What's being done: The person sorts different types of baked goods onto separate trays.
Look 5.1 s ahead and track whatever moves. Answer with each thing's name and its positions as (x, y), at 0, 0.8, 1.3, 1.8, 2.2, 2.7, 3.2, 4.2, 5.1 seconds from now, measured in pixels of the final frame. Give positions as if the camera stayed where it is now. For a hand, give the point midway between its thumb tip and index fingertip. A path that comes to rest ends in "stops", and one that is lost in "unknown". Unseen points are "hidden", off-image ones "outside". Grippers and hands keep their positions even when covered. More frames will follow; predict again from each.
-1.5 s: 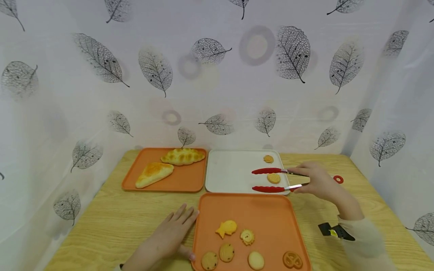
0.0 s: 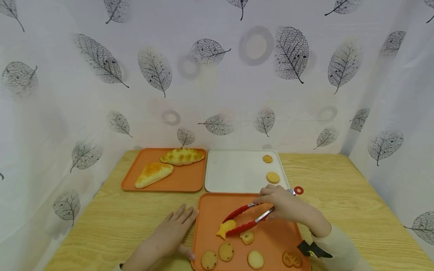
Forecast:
red-tipped metal tongs: (260, 212) (274, 193) (289, 174) (283, 162) (279, 158) (278, 158) (282, 157) (290, 211) (286, 227)
fish-shaped cookie: (227, 228) (238, 200) (252, 174) (250, 160) stops
right hand: (259, 214) (273, 194) (287, 177) (281, 163) (277, 160) (277, 160) (278, 158) (287, 212) (284, 228)

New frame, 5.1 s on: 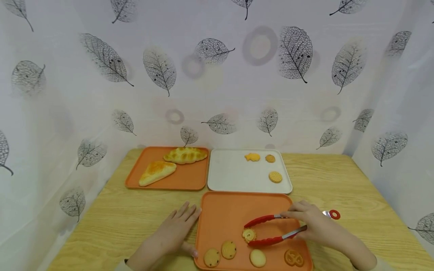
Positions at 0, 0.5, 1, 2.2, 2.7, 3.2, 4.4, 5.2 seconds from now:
red-tipped metal tongs: (288, 226) (289, 222) (292, 203) (290, 174) (289, 173) (290, 180) (268, 226) (263, 228)
small scalloped cookie: (249, 235) (249, 232) (252, 209) (257, 174) stops
right hand: (286, 227) (286, 224) (290, 206) (288, 174) (287, 175) (288, 181) (265, 226) (261, 231)

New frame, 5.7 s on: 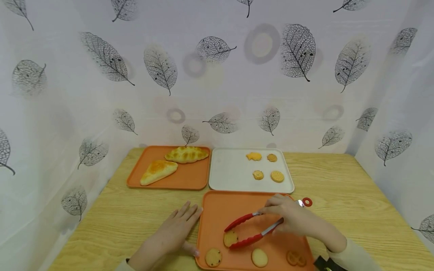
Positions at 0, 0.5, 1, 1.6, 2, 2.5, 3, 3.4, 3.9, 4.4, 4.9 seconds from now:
red-tipped metal tongs: (268, 221) (273, 201) (273, 176) (267, 163) (266, 158) (263, 155) (263, 154) (264, 160) (266, 177) (266, 204) (258, 226)
chocolate chip cookie: (231, 239) (235, 212) (238, 182) (238, 167) (237, 160) (236, 156) stops
right hand: (264, 224) (270, 202) (271, 179) (266, 165) (263, 159) (259, 156) (259, 155) (261, 161) (265, 180) (264, 205) (255, 227)

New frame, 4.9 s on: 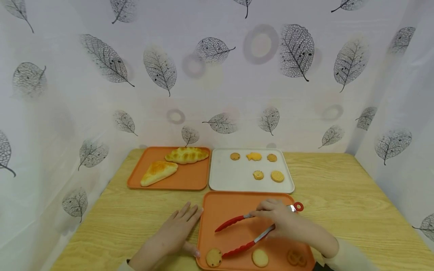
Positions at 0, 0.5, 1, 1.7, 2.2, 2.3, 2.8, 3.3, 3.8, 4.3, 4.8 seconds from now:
red-tipped metal tongs: (258, 226) (251, 232) (247, 232) (256, 220) (262, 198) (264, 194) (267, 179) (270, 173) (272, 171) (273, 172) (284, 183)
chocolate chip cookie: (214, 257) (214, 257) (212, 257) (220, 240) (226, 210) (227, 205) (231, 186) (236, 177) stops
right hand: (255, 227) (247, 235) (245, 236) (253, 223) (261, 200) (262, 196) (264, 181) (267, 175) (269, 173) (271, 173) (282, 186)

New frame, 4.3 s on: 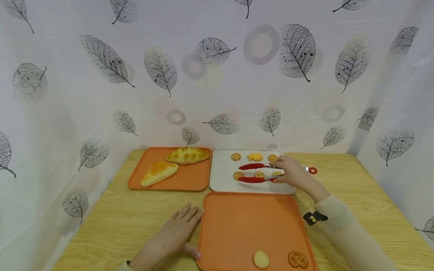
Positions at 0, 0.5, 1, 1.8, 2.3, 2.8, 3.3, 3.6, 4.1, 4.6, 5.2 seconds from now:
red-tipped metal tongs: (274, 172) (285, 184) (290, 210) (305, 240) (300, 240) (292, 231) (284, 202) (276, 183) (258, 162) (250, 152) (247, 151)
plain pale round cookie: (261, 259) (261, 259) (261, 259) (261, 259) (259, 258) (253, 245) (246, 215) (241, 195) (227, 172) (222, 157) (221, 156)
right hand: (271, 173) (283, 187) (288, 213) (301, 241) (295, 243) (289, 232) (281, 204) (274, 185) (257, 165) (247, 153) (244, 151)

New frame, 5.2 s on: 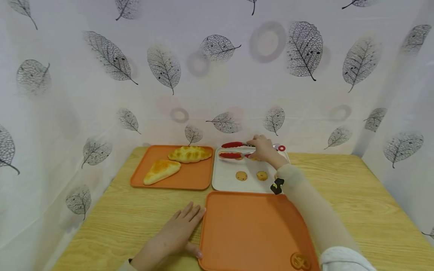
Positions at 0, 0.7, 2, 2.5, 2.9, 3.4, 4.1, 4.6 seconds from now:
red-tipped metal tongs: (250, 151) (274, 163) (343, 246) (353, 257) (349, 252) (334, 238) (299, 212) (279, 187)
pretzel-shaped cookie: (300, 261) (300, 261) (300, 261) (300, 261) (299, 252) (287, 241) (260, 217) (244, 195)
right hand: (247, 151) (271, 165) (337, 248) (344, 259) (340, 255) (328, 242) (296, 214) (278, 189)

